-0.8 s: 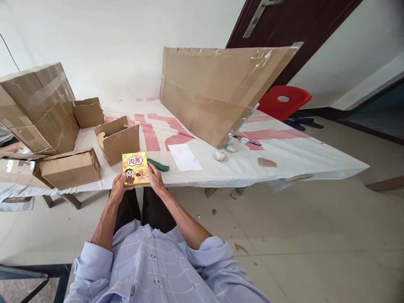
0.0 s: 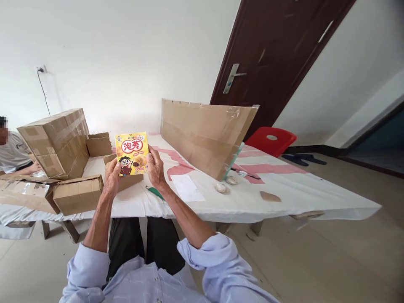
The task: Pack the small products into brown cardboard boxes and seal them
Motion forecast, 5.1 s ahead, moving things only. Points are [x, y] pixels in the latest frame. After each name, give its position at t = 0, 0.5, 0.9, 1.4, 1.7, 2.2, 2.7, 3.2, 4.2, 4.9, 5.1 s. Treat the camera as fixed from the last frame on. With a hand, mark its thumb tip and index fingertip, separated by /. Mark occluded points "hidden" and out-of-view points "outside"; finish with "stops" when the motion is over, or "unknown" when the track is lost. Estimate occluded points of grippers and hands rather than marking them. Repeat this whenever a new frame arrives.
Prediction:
yellow snack box: [132, 154] [132, 177] [106, 154] [99, 155] [107, 149] [106, 151] hidden hidden hidden hidden hidden
small open cardboard box with raised flaps: [126, 178] [126, 178] [126, 178] [130, 154] [120, 156] [117, 161] [109, 159] [102, 157] stops
small oblong cardboard box with closed flaps: [79, 194] [79, 194] [79, 194] [79, 194] [79, 194] [79, 194] [79, 194] [88, 195] [122, 197] [138, 195] [139, 195]
left hand: [121, 162]/[123, 158] [128, 183]/[126, 180] [105, 165]/[101, 160] [98, 163]/[91, 158] [105, 155]/[100, 151] [104, 164]/[104, 160] [83, 172]/[81, 161] [75, 203]/[81, 185] [109, 209]/[102, 182] [133, 216]/[117, 187] [137, 218]/[121, 185]
right hand: [148, 153]/[144, 144] [144, 176]/[141, 168] [141, 170]/[147, 158] [138, 172]/[135, 164] [130, 173]/[128, 166] [125, 172]/[129, 168] unknown

